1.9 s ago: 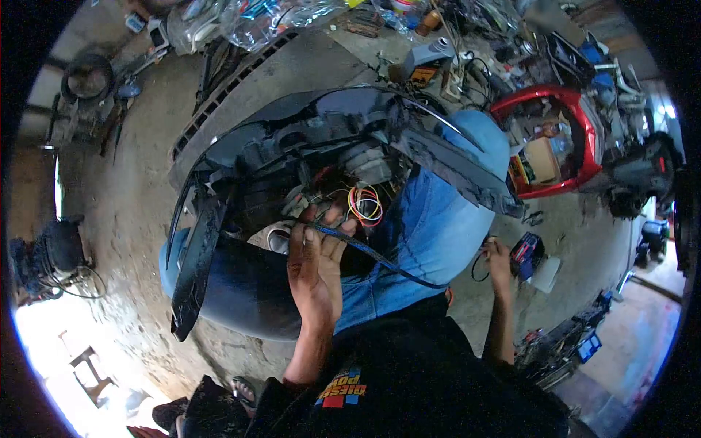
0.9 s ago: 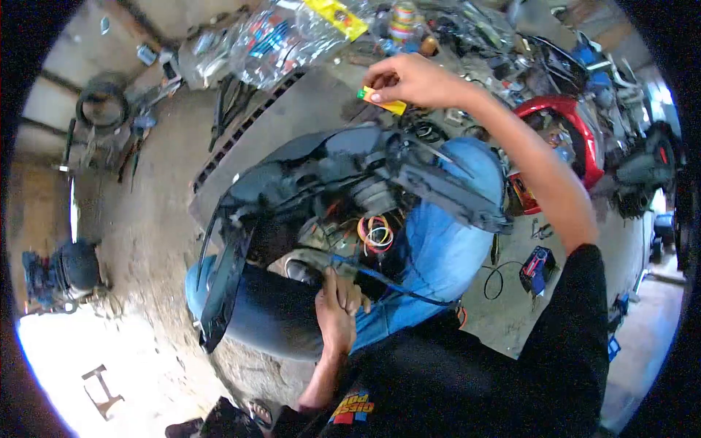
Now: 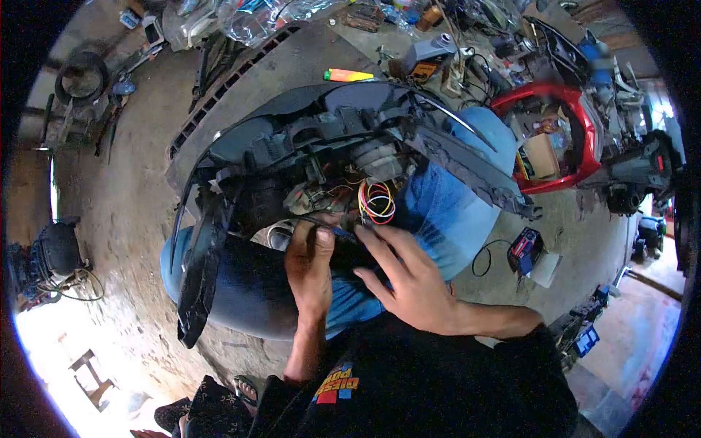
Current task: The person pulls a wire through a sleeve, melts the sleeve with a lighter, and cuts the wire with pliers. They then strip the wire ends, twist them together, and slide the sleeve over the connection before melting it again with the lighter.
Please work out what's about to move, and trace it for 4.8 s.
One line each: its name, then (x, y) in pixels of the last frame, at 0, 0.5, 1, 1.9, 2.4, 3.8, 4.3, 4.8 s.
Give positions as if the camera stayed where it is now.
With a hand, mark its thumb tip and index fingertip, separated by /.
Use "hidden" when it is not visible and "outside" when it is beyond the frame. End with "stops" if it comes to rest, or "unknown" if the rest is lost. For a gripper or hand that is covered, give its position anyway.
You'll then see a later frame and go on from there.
wire in blue braided sleeve: (348, 235) (342, 229) (367, 241) (408, 257) (397, 253) (429, 258) stops
left hand: (324, 229)/(332, 219) (332, 230)/(340, 224) (327, 225)/(337, 226) (315, 231)/(323, 221) (325, 231)/(336, 223) (414, 269)/(424, 249) (411, 270)/(425, 250) (408, 270)/(428, 249)
right hand: (361, 273)/(365, 236) (356, 245)/(358, 230) (388, 258)/(390, 246) (463, 282)/(465, 272) (431, 280)/(432, 257) (443, 266)/(450, 253) (452, 264)/(457, 254) (446, 264)/(447, 252)

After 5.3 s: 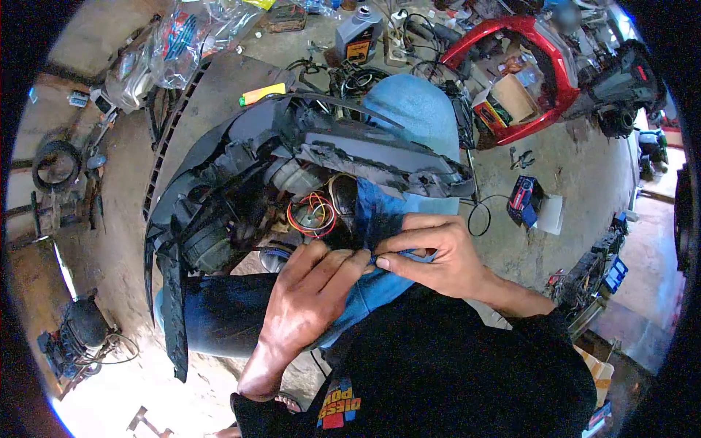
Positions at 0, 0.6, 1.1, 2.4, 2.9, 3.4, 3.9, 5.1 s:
wire in blue braided sleeve: (372, 261) (367, 262) (363, 265) (363, 263) (351, 256) (354, 260) (352, 260) (354, 265)
left hand: (349, 281)/(364, 252) (348, 278)/(352, 255) (344, 282)/(350, 258) (351, 283)/(347, 269) (353, 266)/(344, 239) (342, 274)/(338, 249) (344, 271)/(337, 245) (347, 277)/(346, 260)
right hand: (384, 264)/(381, 252) (383, 263)/(380, 252) (373, 266)/(373, 257) (371, 269)/(371, 260) (369, 253)/(369, 247) (369, 260)/(369, 251) (363, 261)/(362, 253) (368, 272)/(365, 260)

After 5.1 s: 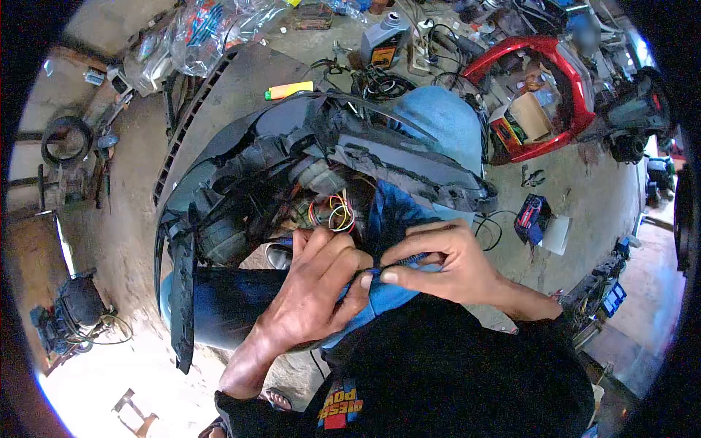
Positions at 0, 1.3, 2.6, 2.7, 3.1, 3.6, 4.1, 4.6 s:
wire in blue braided sleeve: (373, 270) (372, 267) (376, 268) (380, 270) (379, 280) (345, 258) (336, 259) (328, 265)
left hand: (365, 281)/(367, 265) (365, 278)/(360, 254) (354, 292)/(367, 269) (359, 293)/(371, 272) (371, 296)/(370, 279) (343, 275)/(361, 268) (328, 269)/(346, 251) (330, 276)/(347, 264)
right hand: (388, 278)/(385, 266) (394, 272)/(395, 263) (381, 278)/(391, 275) (384, 277)/(391, 271) (392, 285)/(388, 274) (397, 267)/(401, 255) (392, 279)/(394, 268) (381, 285)/(381, 275)

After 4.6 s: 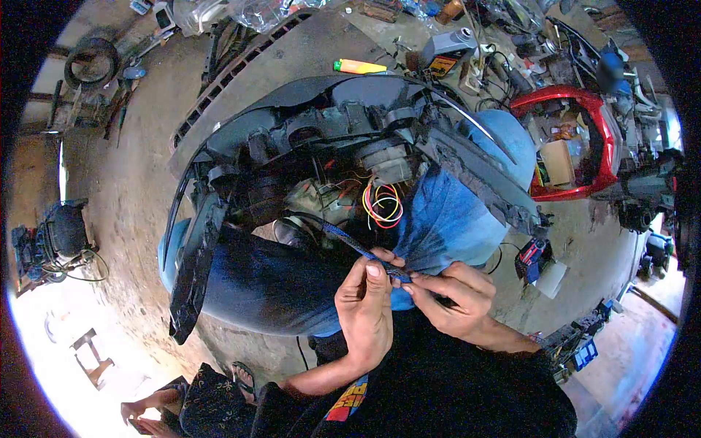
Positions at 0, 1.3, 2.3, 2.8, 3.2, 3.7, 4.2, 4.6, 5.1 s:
wire in blue braided sleeve: (368, 254) (369, 246) (374, 241) (367, 246) (364, 244) (365, 239) (365, 240) (361, 241) (360, 244)
left hand: (370, 266)/(387, 258) (373, 266)/(385, 244) (366, 248)/(387, 234) (379, 262)/(390, 269) (369, 265)/(390, 262) (375, 271)/(399, 262) (350, 248)/(380, 244) (353, 256)/(381, 251) (355, 266)/(381, 256)
right hand: (412, 285)/(419, 276) (402, 289)/(401, 281) (410, 270)/(412, 261) (400, 288)/(401, 287) (395, 283)/(392, 285) (393, 275)/(390, 274) (393, 279)/(389, 283) (393, 277)/(389, 277) (394, 276)/(390, 270)

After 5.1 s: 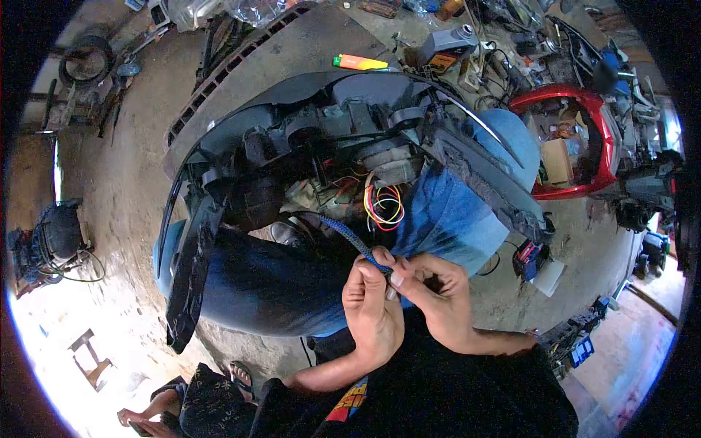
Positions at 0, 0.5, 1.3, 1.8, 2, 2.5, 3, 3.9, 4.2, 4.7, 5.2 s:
wire in blue braided sleeve: (361, 246) (360, 247) (364, 242) (359, 246) (368, 255) (392, 261) (385, 258) (366, 260) (373, 265) (377, 258) (375, 254)
left hand: (357, 270)/(383, 259) (357, 270)/(382, 262) (377, 271)/(401, 257) (390, 275)/(388, 278) (391, 269)/(387, 276) (397, 269)/(389, 270) (395, 270)/(391, 265) (370, 279)/(388, 264) (397, 297)/(402, 266) (399, 288)/(406, 260) (386, 272)/(394, 254)
right hand: (396, 279)/(392, 273) (392, 276)/(388, 272) (399, 264)/(385, 262) (406, 278)/(393, 268) (421, 282)/(423, 264) (435, 283)/(439, 269) (424, 284)/(430, 271) (409, 283)/(413, 270) (412, 285)/(416, 272) (410, 283)/(410, 276) (417, 278)/(423, 260)

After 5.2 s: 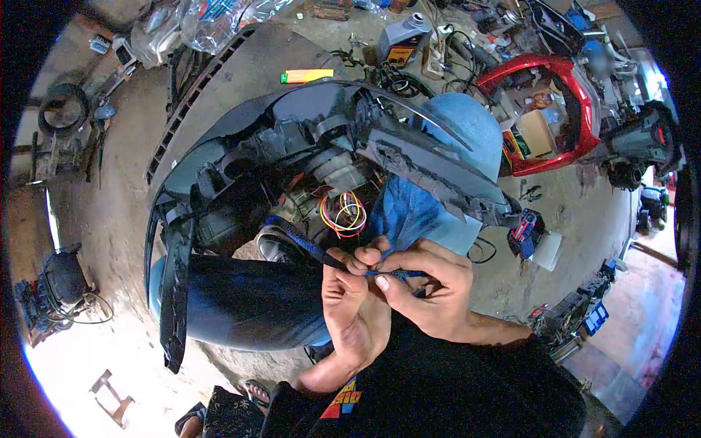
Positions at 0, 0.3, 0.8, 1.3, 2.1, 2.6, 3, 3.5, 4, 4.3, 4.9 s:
wire in blue braided sleeve: (334, 263) (344, 257) (332, 262) (334, 263) (394, 275) (392, 282) (396, 277) (395, 269) (387, 273) (389, 272) (383, 277)
left hand: (344, 279)/(353, 260) (336, 270)/(349, 242) (340, 275)/(345, 259) (362, 287)/(364, 261) (367, 290)/(381, 272) (357, 301)/(378, 274) (375, 291)/(378, 268) (384, 277)/(372, 258) (381, 283)/(376, 255) (374, 285)/(373, 265) (372, 289)/(370, 274)
right hand: (383, 280)/(385, 262) (386, 275)/(388, 258) (379, 280)/(372, 261) (384, 278)/(383, 261) (404, 280)/(408, 266) (408, 281)/(409, 268) (418, 280)/(412, 267) (413, 274)/(414, 255) (402, 274)/(399, 259) (403, 274)/(400, 262) (399, 281)/(396, 262)

